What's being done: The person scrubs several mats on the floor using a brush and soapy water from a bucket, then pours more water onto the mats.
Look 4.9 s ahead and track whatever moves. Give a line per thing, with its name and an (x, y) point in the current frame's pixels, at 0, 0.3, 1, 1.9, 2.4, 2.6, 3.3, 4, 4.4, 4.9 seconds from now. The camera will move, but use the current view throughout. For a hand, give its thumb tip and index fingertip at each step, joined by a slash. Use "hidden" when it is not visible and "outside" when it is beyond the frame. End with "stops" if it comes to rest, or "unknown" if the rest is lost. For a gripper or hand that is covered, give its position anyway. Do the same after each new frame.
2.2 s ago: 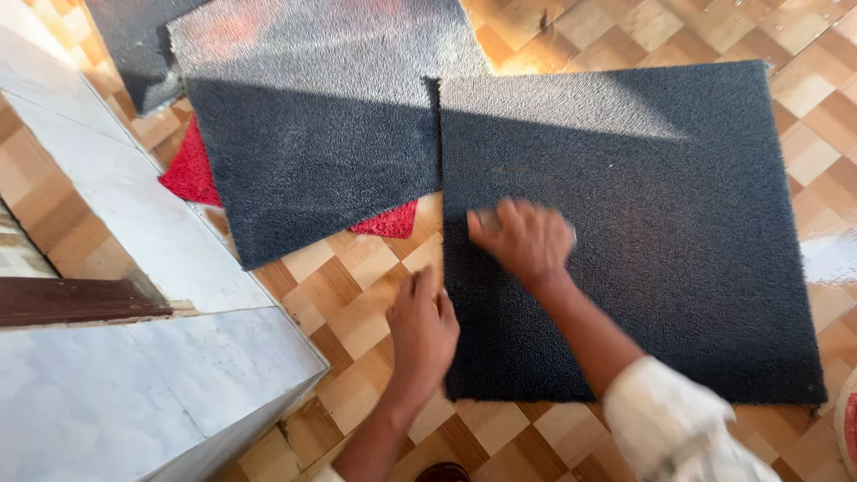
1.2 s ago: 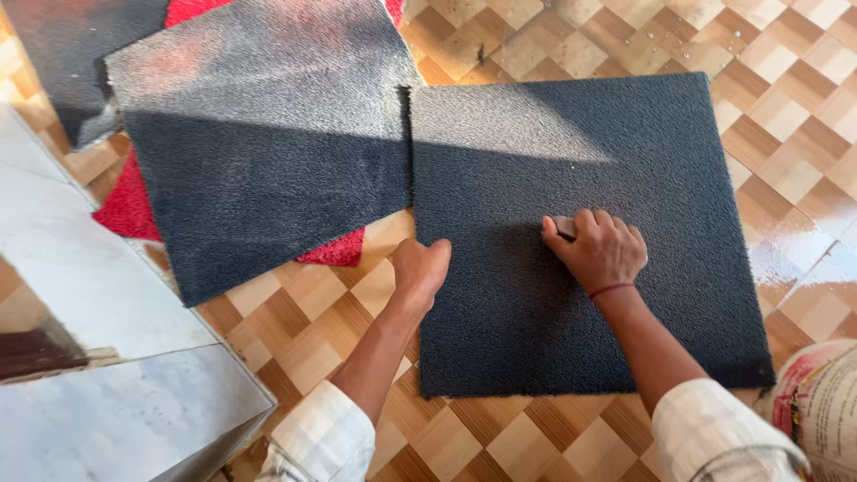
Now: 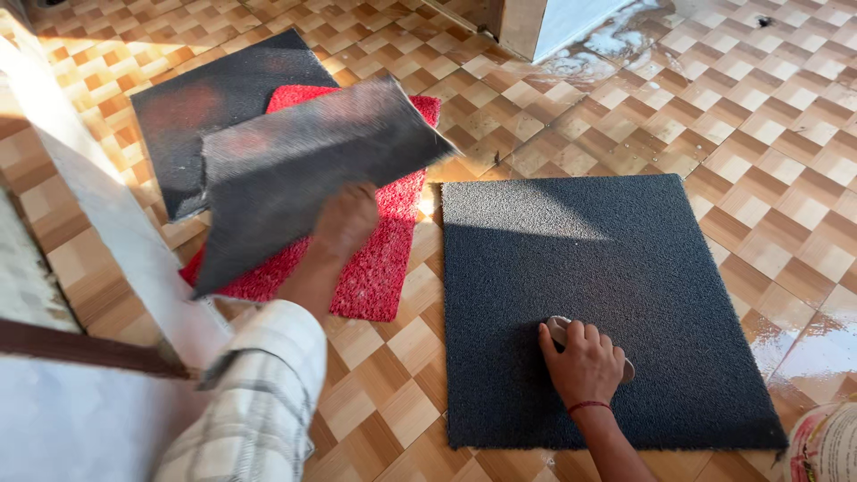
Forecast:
small scrub brush: (587, 345) (622, 339) (482, 416) (485, 366) (530, 201) (525, 196) (429, 236) (439, 375) (387, 224) (444, 380)
dark grey mat with reddish stains: (308, 167) (428, 256) (500, 292) (492, 284) (511, 280) (511, 289) (522, 270) (523, 290) (529, 290) (515, 285)
left hand: (361, 203)/(359, 194) (511, 322)/(511, 305) (465, 468)/(460, 434) (467, 463)/(460, 441) (482, 474)/(480, 455) (476, 478)/(476, 457) (476, 464)/(470, 445) (462, 468)/(461, 458) (461, 437)/(460, 428) (462, 463)/(457, 449)
right hand: (544, 329)/(571, 344) (612, 320)/(628, 350) (469, 429)/(472, 411) (480, 374)/(485, 371) (517, 209)/(524, 196) (507, 197)/(524, 185) (415, 239)/(413, 230) (423, 397)/(418, 382) (358, 225)/(369, 213) (431, 392)/(433, 381)

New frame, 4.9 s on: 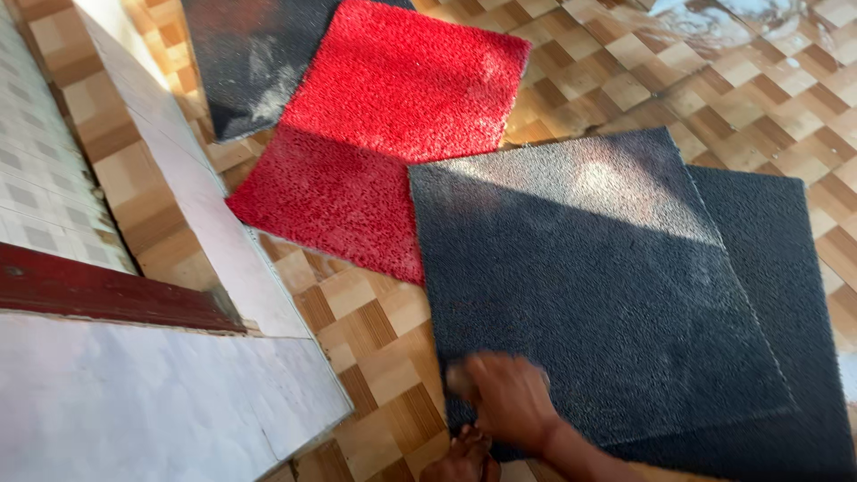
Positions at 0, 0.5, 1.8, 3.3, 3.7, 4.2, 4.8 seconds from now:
small scrub brush: (493, 378) (466, 173) (557, 239) (554, 328) (661, 180) (531, 387) (696, 194)
dark grey mat with reddish stains: (584, 288) (590, 289) (570, 276) (548, 257) stops
left hand: (487, 453)/(480, 436) (494, 446)/(492, 430) (491, 453)/(484, 431) (475, 431)/(475, 410) (477, 431)/(480, 404) (476, 429)/(476, 405) (469, 426)/(474, 402)
right hand: (477, 388)/(480, 377) (454, 189)/(453, 165) (534, 241)/(542, 228) (539, 330)/(548, 326) (640, 184)/(667, 170) (514, 390)/(533, 381) (666, 189)/(700, 192)

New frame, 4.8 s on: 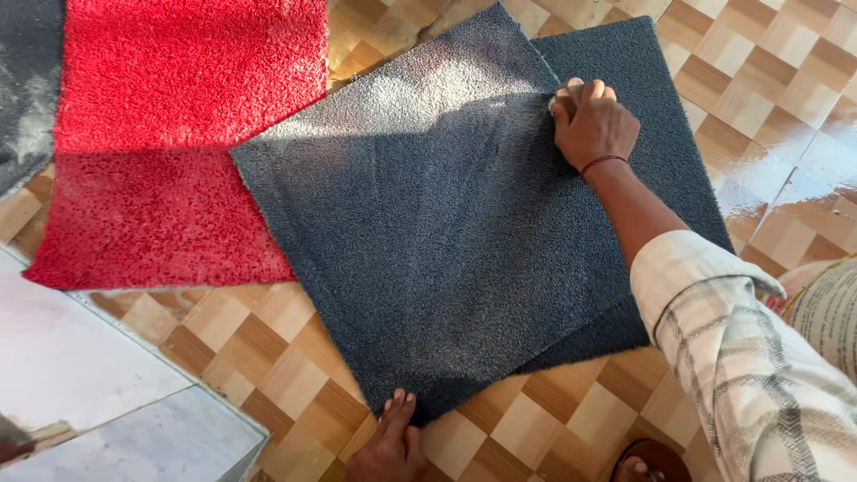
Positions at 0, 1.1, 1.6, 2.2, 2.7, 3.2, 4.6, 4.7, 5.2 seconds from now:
small scrub brush: (584, 104) (628, 184) (451, 353) (547, 202) (417, 317) (383, 179) (389, 342) (359, 282) (289, 150)
dark grey mat with reddish stains: (449, 209) (431, 204) (443, 205) (447, 198) (448, 196) (459, 177) (463, 184) (473, 178) (478, 183)
left hand: (406, 425)/(406, 397) (410, 415)/(411, 390) (418, 437)/(417, 406) (416, 440)/(418, 409) (433, 458)/(423, 415) (432, 445)/(425, 409) (433, 443)/(427, 402) (434, 440)/(428, 400) (443, 414)/(438, 401)
right hand: (552, 106)/(587, 101) (595, 182)/(634, 185) (418, 360)/(450, 345) (520, 191)/(555, 194) (388, 328)/(419, 309) (353, 185)/(386, 171) (363, 366)/(388, 340) (330, 297)/(363, 281) (259, 163)/(293, 142)

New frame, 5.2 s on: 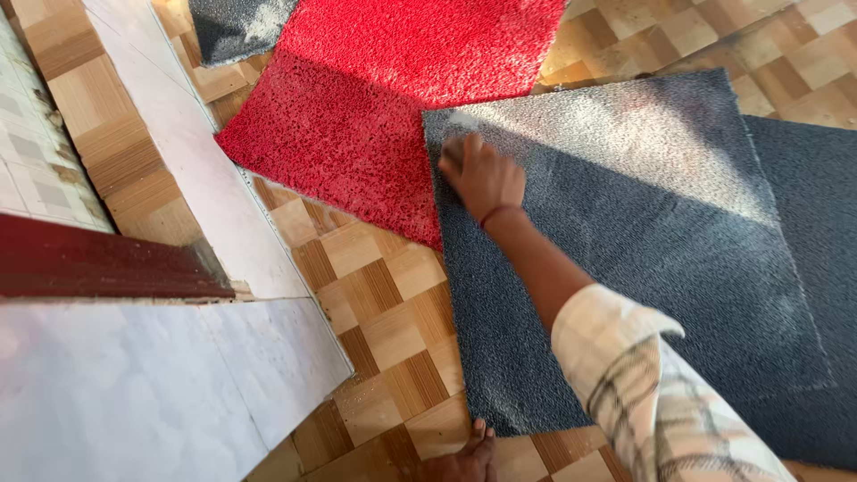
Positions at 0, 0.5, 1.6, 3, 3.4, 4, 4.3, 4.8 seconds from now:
small scrub brush: (469, 159) (506, 325) (482, 311) (513, 177) (515, 142) (518, 319) stops
dark grey mat with reddish stains: (611, 252) (608, 264) (612, 264) (613, 274) (605, 273) (612, 250) stops
left hand: (487, 455)/(486, 439) (504, 399)/(474, 338) (477, 376)/(464, 346) (478, 367)/(471, 384) (481, 368)/(473, 381) (488, 371)/(485, 363) stops
right hand: (440, 161)/(474, 153) (479, 326)/(513, 322) (454, 316)/(483, 302) (481, 170)/(511, 170) (486, 136)/(518, 128) (490, 320)/(521, 312) stops

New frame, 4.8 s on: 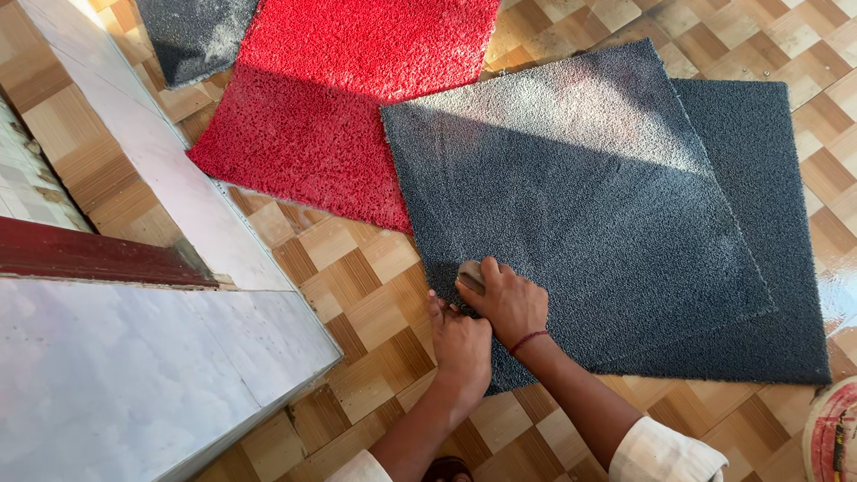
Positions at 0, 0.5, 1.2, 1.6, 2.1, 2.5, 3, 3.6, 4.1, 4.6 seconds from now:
small scrub brush: (486, 281) (485, 279) (484, 275) (460, 157) (511, 328) (522, 148) (510, 306) (452, 136) (496, 322) (497, 122)
left hand: (467, 335)/(462, 324) (467, 350)/(461, 329) (466, 347)/(463, 328) (473, 330)/(470, 334) (454, 330)/(443, 302) (452, 330)/(446, 308) (453, 336)/(444, 300) (461, 326)/(449, 300) (454, 334)/(443, 300) (464, 337)/(462, 336)
right hand: (458, 283)/(487, 280) (459, 284)/(488, 278) (457, 277)/(487, 274) (432, 156)/(461, 150) (484, 333)/(511, 320) (492, 142)/(522, 139) (483, 312)/(509, 298) (425, 134)/(453, 130) (469, 327)/(500, 319) (468, 118)/(495, 120)

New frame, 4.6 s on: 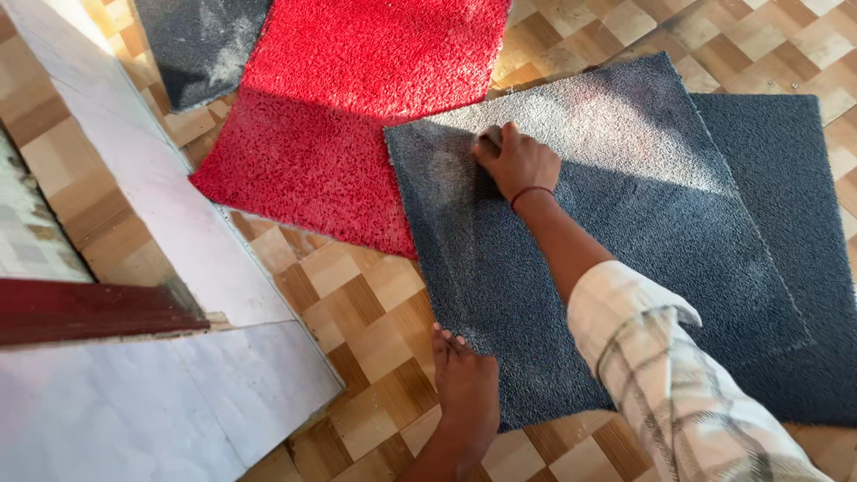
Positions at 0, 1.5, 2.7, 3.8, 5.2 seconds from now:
small scrub brush: (503, 146) (527, 361) (563, 304) (614, 271) (654, 164)
dark grey mat with reddish stains: (583, 234) (561, 236) (571, 233) (560, 229) (568, 224)
left hand: (475, 377)/(473, 373) (467, 381)/(480, 331) (473, 376)/(483, 327) stops
right hand: (473, 143)/(501, 144) (497, 370)/(524, 356) (534, 299)/(565, 302) (582, 265)/(609, 272) (619, 155)/(656, 165)

